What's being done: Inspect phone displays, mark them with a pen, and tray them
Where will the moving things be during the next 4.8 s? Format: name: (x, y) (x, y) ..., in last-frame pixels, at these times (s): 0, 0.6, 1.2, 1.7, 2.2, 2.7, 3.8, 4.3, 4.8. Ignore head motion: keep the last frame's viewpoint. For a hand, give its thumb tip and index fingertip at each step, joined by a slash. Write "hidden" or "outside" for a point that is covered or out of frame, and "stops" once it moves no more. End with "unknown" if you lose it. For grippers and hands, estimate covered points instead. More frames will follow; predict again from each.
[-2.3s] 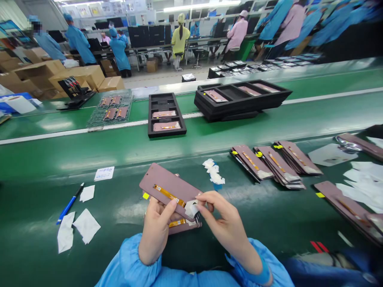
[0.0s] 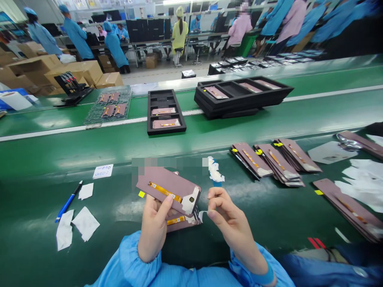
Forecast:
pink phone display with orange flex cable: (168, 189) (149, 184) (132, 184) (153, 184) (163, 183) (162, 184) (160, 181) stops
small white film piece: (202, 215) (235, 176) (226, 169) hidden hidden hidden hidden hidden hidden
left hand: (173, 194)/(168, 186) (155, 190)/(151, 181) (130, 185)/(131, 178) (151, 187)/(155, 183) (125, 187)/(123, 181) (143, 187)/(140, 180) unknown
right hand: (208, 210)/(210, 216) (234, 174)/(240, 170) (229, 167)/(229, 167) (174, 196)/(173, 169) (176, 191)/(165, 173) (177, 186)/(174, 171) (219, 161)/(217, 163) (209, 185)/(207, 187) (237, 219)/(230, 212)

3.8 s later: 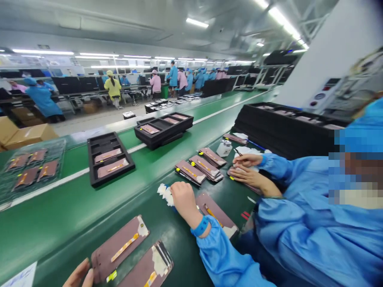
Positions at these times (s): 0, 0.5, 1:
right hand: (171, 190)/(171, 193) (171, 220)/(170, 223) (202, 242)/(196, 239)

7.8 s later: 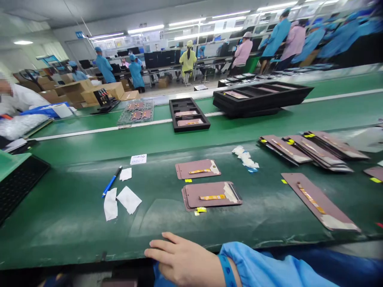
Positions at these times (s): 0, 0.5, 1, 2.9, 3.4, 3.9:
pink phone display with orange flex cable: hidden (109, 267) (165, 182) (164, 178) stops
black marker pen: hidden hidden hidden hidden (248, 154) (224, 150)
black pen cap: hidden hidden hidden hidden (197, 197) (195, 173)
right hand: (164, 272)/(163, 267) outside/(192, 276) (275, 182)/(268, 175) unknown

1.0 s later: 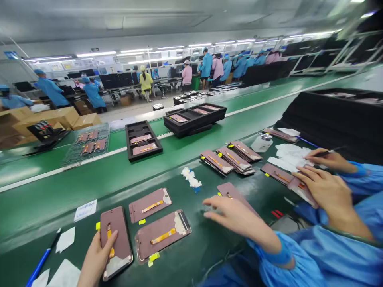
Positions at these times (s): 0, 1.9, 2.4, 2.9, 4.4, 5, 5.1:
black marker pen: hidden hidden (178, 198) (161, 195) (131, 222) stops
black pen cap: hidden hidden (142, 259) (143, 223) stops
left hand: (117, 230)/(113, 225) (125, 246)/(132, 235) (140, 261)/(149, 262) (134, 235)/(136, 224) (114, 238)/(116, 230) stops

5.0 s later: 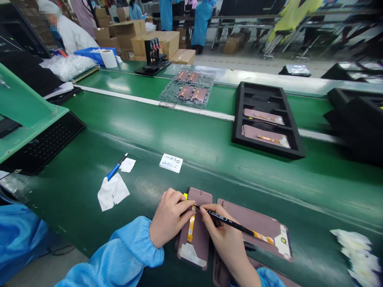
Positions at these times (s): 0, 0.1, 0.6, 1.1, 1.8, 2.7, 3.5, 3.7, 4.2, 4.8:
pink phone display with orange flex cable: (196, 227) (196, 227) (196, 227) (188, 223) (162, 213) (162, 213) (162, 213) (162, 213) (162, 213) hidden
pink phone display with orange flex cable: hidden hidden hidden (197, 223) (197, 223) (197, 223) (199, 221) (198, 222) (156, 208) (158, 208)
black marker pen: (224, 220) (225, 220) (247, 236) (257, 234) (228, 214) (223, 213) (239, 235) (241, 235) (256, 233) (236, 219)
left hand: (192, 210)/(196, 204) (192, 210)/(195, 203) (189, 210)/(180, 211) (179, 206)/(172, 210) (194, 208)/(194, 204) (194, 209)/(194, 203) (192, 224)/(193, 209) (191, 223)/(192, 216) (156, 207)/(153, 205) (202, 218)/(204, 211)
right hand: (202, 210)/(200, 212) (203, 210)/(200, 212) (216, 224)/(214, 231) (230, 224)/(225, 230) (206, 205)/(205, 208) (204, 206)/(202, 208) (214, 229)/(213, 234) (217, 230)/(216, 235) (228, 225)/(227, 232) (213, 210)/(213, 211)

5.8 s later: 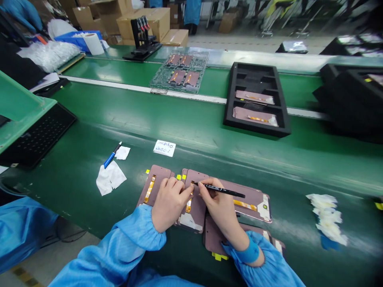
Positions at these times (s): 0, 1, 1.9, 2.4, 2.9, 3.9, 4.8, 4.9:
pink phone display with orange flex cable: (194, 200) (193, 200) (150, 190) (150, 190) (150, 190) (150, 190) hidden hidden
pink phone display with orange flex cable: hidden hidden (192, 201) (192, 201) (192, 201) (196, 206) (152, 187) (152, 187)
black marker pen: (218, 189) (236, 204) (221, 192) (214, 191) (214, 190) (241, 205) (218, 190) (216, 189)
left hand: (191, 194)/(193, 186) (180, 199)/(182, 187) (186, 196)/(191, 188) (184, 196)/(191, 186) (184, 196)/(191, 186) (183, 200)/(188, 186) (166, 195)/(171, 187) (179, 197)/(184, 188)
right hand: (200, 184)/(200, 187) (216, 202)/(214, 207) (202, 187)/(203, 190) (198, 185)/(198, 188) (197, 185)/(197, 189) (220, 200)/(217, 205) (197, 187)/(198, 190) (195, 185)/(197, 188)

